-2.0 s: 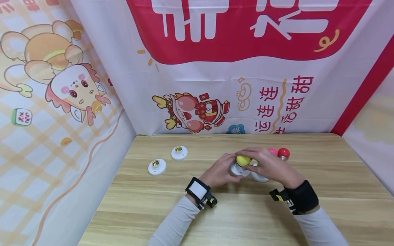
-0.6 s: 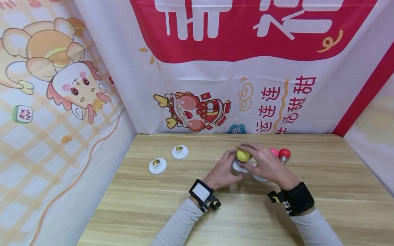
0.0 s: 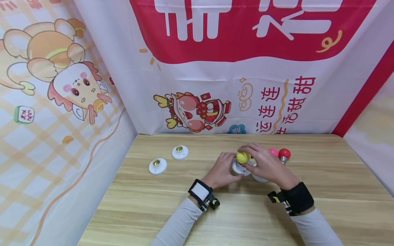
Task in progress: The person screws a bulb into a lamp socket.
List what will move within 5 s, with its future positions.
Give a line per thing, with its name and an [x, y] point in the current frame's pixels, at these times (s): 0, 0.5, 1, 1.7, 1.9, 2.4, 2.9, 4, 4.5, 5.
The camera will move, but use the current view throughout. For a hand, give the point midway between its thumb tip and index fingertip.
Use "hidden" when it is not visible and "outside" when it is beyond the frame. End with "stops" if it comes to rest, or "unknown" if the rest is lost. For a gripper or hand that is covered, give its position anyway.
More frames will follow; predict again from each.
left hand: [238, 165] [238, 167] [238, 169] [238, 169] [234, 167] [225, 165] [214, 164] [192, 166] [177, 161] [165, 159]
right hand: [237, 158] [237, 162] [237, 164] [238, 164] [238, 162] [245, 157] [255, 154] [278, 150] stops

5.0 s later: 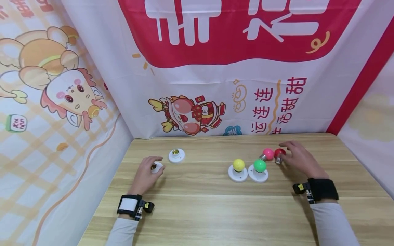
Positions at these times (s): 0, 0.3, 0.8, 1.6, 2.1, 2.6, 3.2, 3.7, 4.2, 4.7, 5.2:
white round lamp socket: [156, 167] [155, 169] [155, 170] [157, 170] [158, 170] [161, 168] [166, 167] [169, 168] [172, 167] [175, 167] [179, 167]
left hand: [161, 163] [158, 165] [157, 168] [156, 169] [158, 170] [160, 168] [166, 167] [169, 167] [172, 166] [175, 166] [179, 166]

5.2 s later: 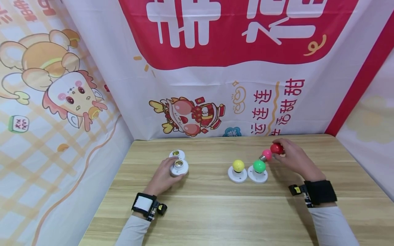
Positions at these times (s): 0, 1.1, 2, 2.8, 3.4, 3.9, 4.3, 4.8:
white round lamp socket: [179, 167] [191, 167] [198, 168] [206, 168] [212, 168] [216, 169] [219, 169] [223, 171]
red light bulb: [276, 149] [269, 149] [264, 150] [258, 150] [253, 152] [248, 153] [245, 153] [242, 155]
left hand: [179, 166] [191, 168] [198, 168] [205, 169] [211, 169] [215, 169] [218, 170] [222, 171]
right hand: [270, 149] [263, 150] [256, 151] [252, 151] [246, 152] [241, 154] [239, 155] [235, 157]

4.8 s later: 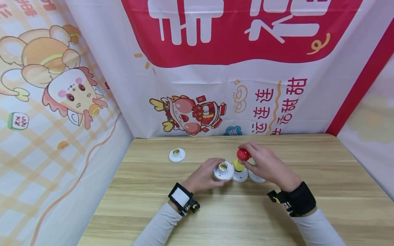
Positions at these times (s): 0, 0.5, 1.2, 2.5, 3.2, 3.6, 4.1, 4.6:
white round lamp socket: [223, 170] [227, 172] [232, 171] stops
red light bulb: [243, 154] [240, 156] [239, 157] [236, 159] stops
left hand: [223, 171] [227, 173] [233, 171] [236, 169] stops

